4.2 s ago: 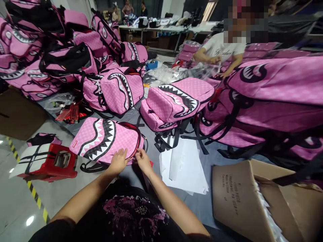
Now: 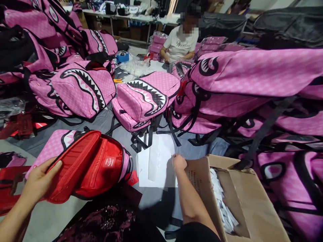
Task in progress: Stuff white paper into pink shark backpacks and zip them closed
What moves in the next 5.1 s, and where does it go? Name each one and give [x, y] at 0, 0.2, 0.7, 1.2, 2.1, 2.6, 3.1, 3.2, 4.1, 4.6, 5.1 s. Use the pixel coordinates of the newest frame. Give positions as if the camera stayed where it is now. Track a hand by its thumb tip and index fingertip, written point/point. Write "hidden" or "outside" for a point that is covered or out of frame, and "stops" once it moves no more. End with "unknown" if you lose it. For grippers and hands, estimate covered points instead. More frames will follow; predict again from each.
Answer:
pink shark backpack: [81, 165] [80, 164] [75, 167] [66, 167] [43, 167] [45, 165] [49, 162] [47, 163] [49, 160] [66, 161] [75, 161]
white paper sheet: [163, 160] [162, 159] [162, 159] [163, 159] [108, 161] [115, 163] [115, 168] [114, 167] [111, 162] [110, 160] [107, 163]
left hand: [62, 163]/[63, 161] [64, 164]/[66, 159] [62, 166]/[64, 163] [60, 165]/[65, 160] [48, 163]/[58, 163] [44, 161]/[56, 159] [47, 160]/[55, 162] [47, 161]/[54, 162] [47, 159]/[53, 165] [58, 164]/[67, 156] [78, 154]/[76, 144]
right hand: [174, 155]/[174, 157] [176, 157]/[175, 156] [172, 157]/[170, 156] [174, 151]/[173, 146] [91, 162]/[89, 164] [100, 179]/[105, 163] [105, 163]/[107, 150] [104, 163]/[107, 150] unknown

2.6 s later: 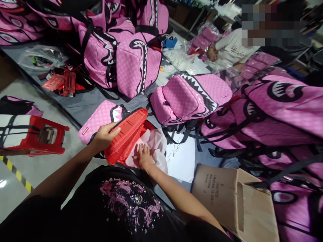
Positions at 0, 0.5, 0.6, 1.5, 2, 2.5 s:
white paper sheet: [151, 148] [149, 151] [148, 150] [146, 146] stops
left hand: [121, 129]/[123, 130] [121, 129]/[121, 132] [120, 129]/[121, 132] [122, 128]/[121, 134] [117, 134]/[124, 129] [128, 130]/[127, 120]
right hand: [135, 156]/[139, 144] [140, 145]/[142, 134] [139, 144]/[141, 133] unknown

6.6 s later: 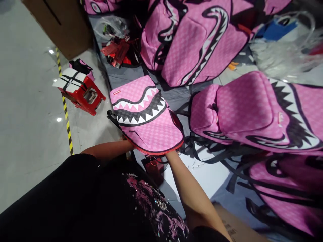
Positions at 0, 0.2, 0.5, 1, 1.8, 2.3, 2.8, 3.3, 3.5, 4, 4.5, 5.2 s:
pink shark backpack: hidden [145, 119] [143, 120] [142, 127] [138, 125] [141, 119] [142, 123] [145, 122] [145, 121] [139, 127] [140, 112] [133, 101]

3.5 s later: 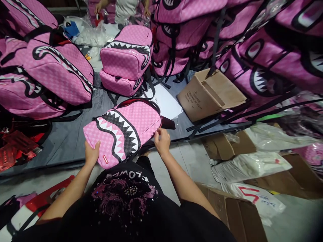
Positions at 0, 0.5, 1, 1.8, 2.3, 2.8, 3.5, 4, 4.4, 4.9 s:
pink shark backpack: [123, 132] [127, 139] [119, 133] [111, 135] [117, 132] [117, 128] [117, 120] [114, 124] [112, 115] [118, 112]
left hand: [99, 142]/[91, 141] [100, 143]/[93, 141] [87, 133]/[82, 129] [61, 142]/[73, 125] [106, 102]/[103, 111] unknown
right hand: [155, 135]/[153, 132] [148, 146]/[146, 148] [158, 121]/[154, 124] [118, 76]/[131, 78] [126, 82]/[137, 89] [131, 87]/[133, 91] [123, 78]/[114, 79] [117, 75]/[110, 83] [117, 71]/[102, 73] [114, 53]/[95, 38]

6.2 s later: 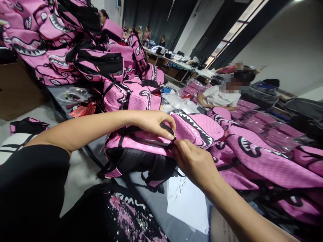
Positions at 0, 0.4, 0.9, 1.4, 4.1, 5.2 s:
pink shark backpack: [141, 153] [145, 155] [145, 146] [152, 149] hidden [315, 152]
pink shark backpack: [144, 99] [144, 99] [144, 99] [144, 99] [152, 109] [111, 121]
left hand: [171, 138]/[174, 133] [171, 136]/[172, 133] [170, 123]/[173, 123] [170, 132]/[178, 126] [196, 109]/[194, 100] [121, 88]/[114, 89]
right hand: [177, 146]/[174, 147] [179, 151]/[173, 149] [180, 142]/[181, 146] [157, 151]/[161, 157] unknown

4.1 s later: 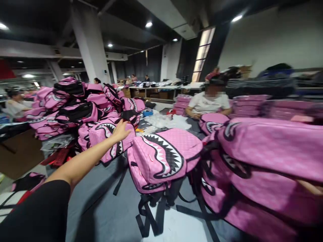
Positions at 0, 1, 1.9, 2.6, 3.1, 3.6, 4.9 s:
pink shark backpack: [111, 140] [61, 158] [74, 218] [68, 210] [75, 212] [70, 213] [66, 206]
left hand: [129, 131]/[127, 123] [46, 134]/[46, 135] [70, 170]/[74, 167] [70, 202]/[77, 197] [74, 206]/[73, 205] [69, 208]/[69, 206] [61, 196]/[69, 193]

